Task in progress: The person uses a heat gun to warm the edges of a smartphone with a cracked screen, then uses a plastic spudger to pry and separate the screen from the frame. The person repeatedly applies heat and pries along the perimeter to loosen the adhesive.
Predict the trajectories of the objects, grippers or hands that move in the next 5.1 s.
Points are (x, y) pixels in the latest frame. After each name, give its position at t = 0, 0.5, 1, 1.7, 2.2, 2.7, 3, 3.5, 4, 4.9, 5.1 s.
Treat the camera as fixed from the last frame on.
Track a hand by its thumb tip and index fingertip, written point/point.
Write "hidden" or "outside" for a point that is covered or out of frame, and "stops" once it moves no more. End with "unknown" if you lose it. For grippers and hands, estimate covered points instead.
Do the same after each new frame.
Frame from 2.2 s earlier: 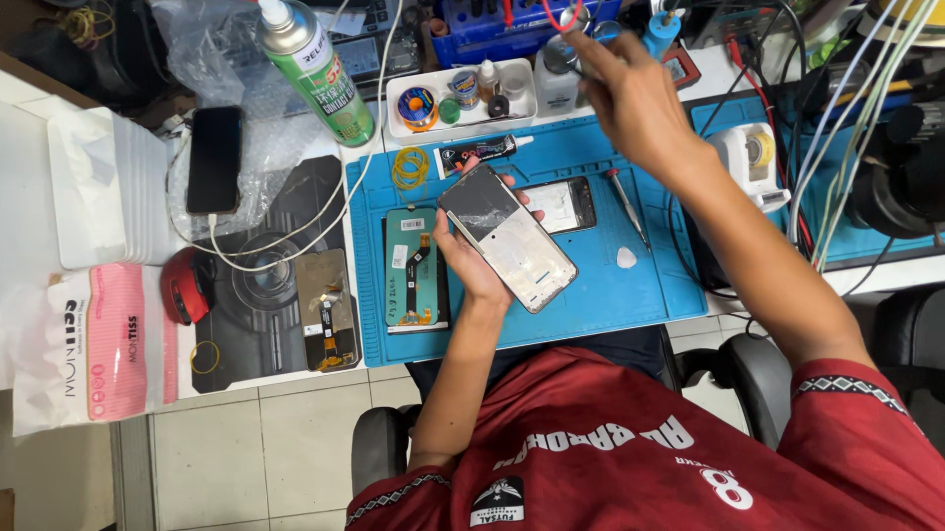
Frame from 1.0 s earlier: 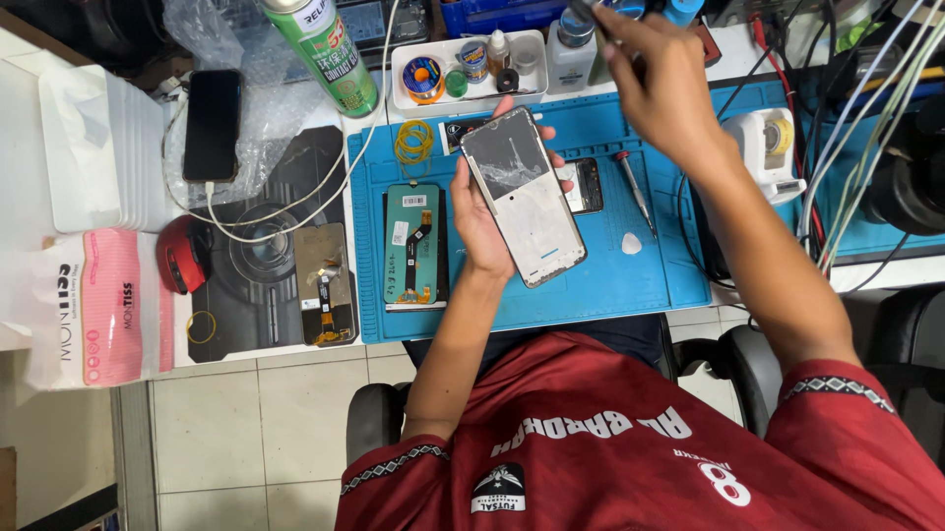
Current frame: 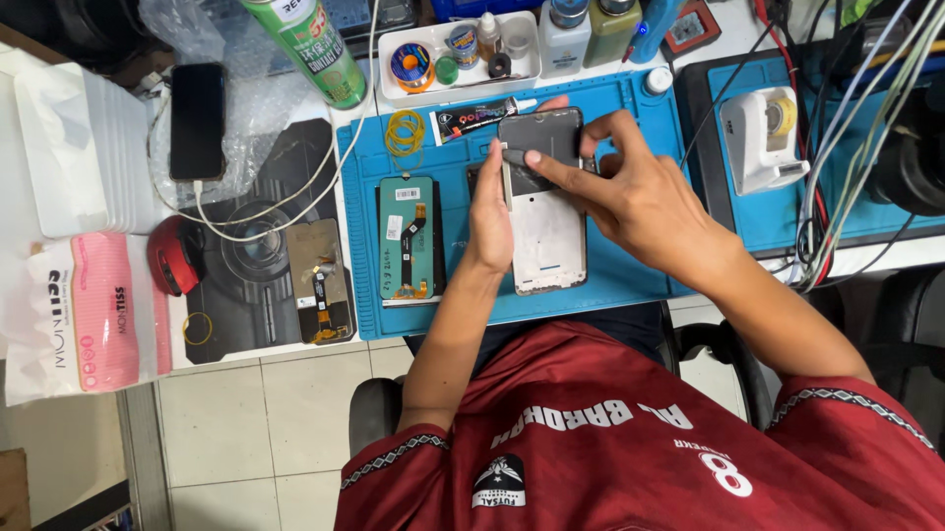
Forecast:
smartphone frame without screen: (543, 201) (545, 215) (549, 223) (545, 217) (547, 216) stops
small dark gray cleaning pad: (514, 156) (529, 173) (547, 160) (543, 167) (543, 172) (543, 159) (541, 158) (542, 179) (540, 158) (535, 161) (542, 186)
left hand: (485, 140)/(549, 111) (502, 139)/(576, 125) (518, 137)/(597, 155) (503, 133)/(585, 145) (500, 131)/(588, 133) (496, 134)/(586, 134) (494, 133)/(582, 130) (497, 134)/(586, 128) (492, 132)/(586, 123) stops
right hand: (581, 198)/(531, 165) (613, 199)/(549, 184) (632, 188)/(571, 174) (604, 194)/(561, 173) (595, 199)/(561, 171) (598, 193)/(561, 163) (597, 195)/(561, 162) (597, 202)/(558, 174) (598, 197)/(561, 163) (600, 193)/(562, 166) (603, 203)/(560, 181)

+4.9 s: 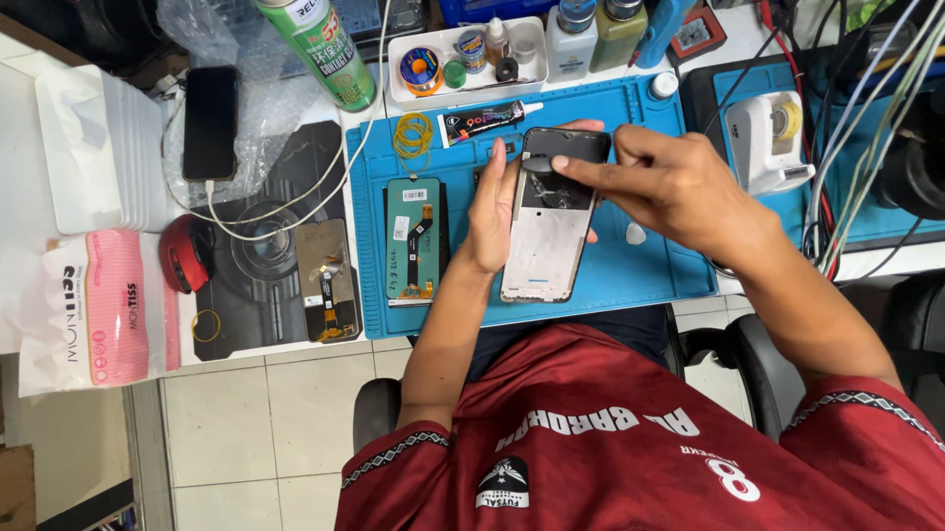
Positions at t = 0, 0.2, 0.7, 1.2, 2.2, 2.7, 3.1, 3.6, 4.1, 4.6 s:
small dark gray cleaning pad: (537, 164) (544, 188) (534, 182) (534, 162) (540, 175) (536, 157) (537, 162) (545, 173) (542, 162) (547, 175)

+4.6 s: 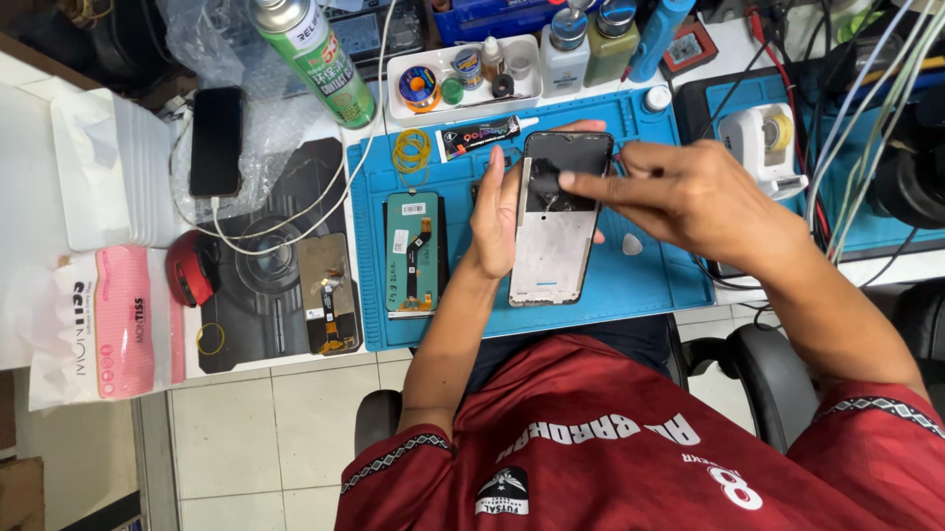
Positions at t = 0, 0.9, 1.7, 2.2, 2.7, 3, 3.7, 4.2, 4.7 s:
smartphone frame without screen: (560, 218) (554, 219) (553, 224) (558, 221) (556, 221) (556, 218) (550, 217) (533, 205) (527, 185)
small dark gray cleaning pad: (546, 183) (542, 194) (543, 199) (541, 181) (546, 195) (551, 196) (555, 224) (573, 14) (605, 19)
left hand: (487, 142)/(590, 129) (478, 147)/(585, 129) (482, 148)/(588, 139) (486, 144)/(592, 132) (489, 145)/(592, 133) (485, 141)/(589, 132) (476, 144)/(576, 125) (461, 140)/(546, 108) (473, 137)/(516, 86)
right hand: (615, 205)/(568, 179) (608, 219)/(558, 190) (613, 216)/(563, 195) (608, 206)/(561, 182) (614, 222)/(563, 194) (617, 226)/(567, 198) (617, 230)/(578, 214) (606, 43)/(597, 20) (619, 40)/(608, 10)

